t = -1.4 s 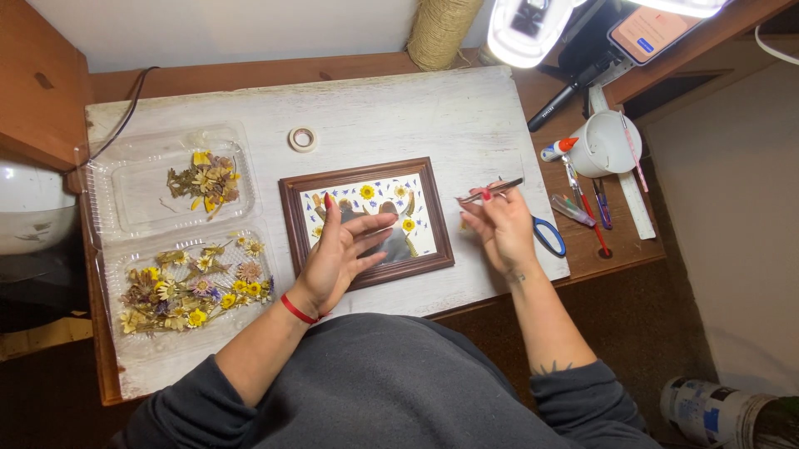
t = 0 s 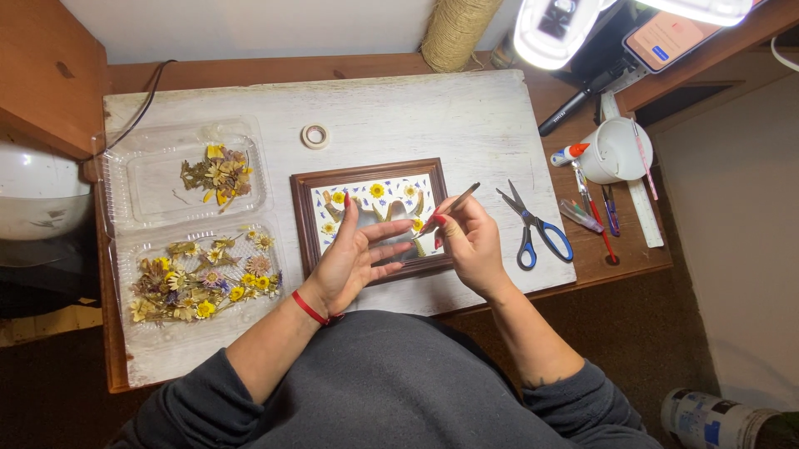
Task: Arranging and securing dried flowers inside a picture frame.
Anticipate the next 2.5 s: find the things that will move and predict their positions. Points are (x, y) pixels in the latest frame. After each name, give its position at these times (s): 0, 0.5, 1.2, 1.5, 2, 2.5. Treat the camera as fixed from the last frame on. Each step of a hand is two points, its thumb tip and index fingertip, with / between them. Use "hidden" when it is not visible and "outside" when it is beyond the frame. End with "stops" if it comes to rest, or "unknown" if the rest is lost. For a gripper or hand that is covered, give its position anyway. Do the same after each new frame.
left hand: (346, 204)/(411, 227) (344, 201)/(414, 225) (346, 199)/(415, 221) (356, 203)/(416, 223) (359, 206)/(415, 220) (361, 206)/(418, 222)
right hand: (437, 216)/(436, 216) (446, 216)/(443, 211) (444, 215)/(440, 211) (444, 213)/(443, 212) stops

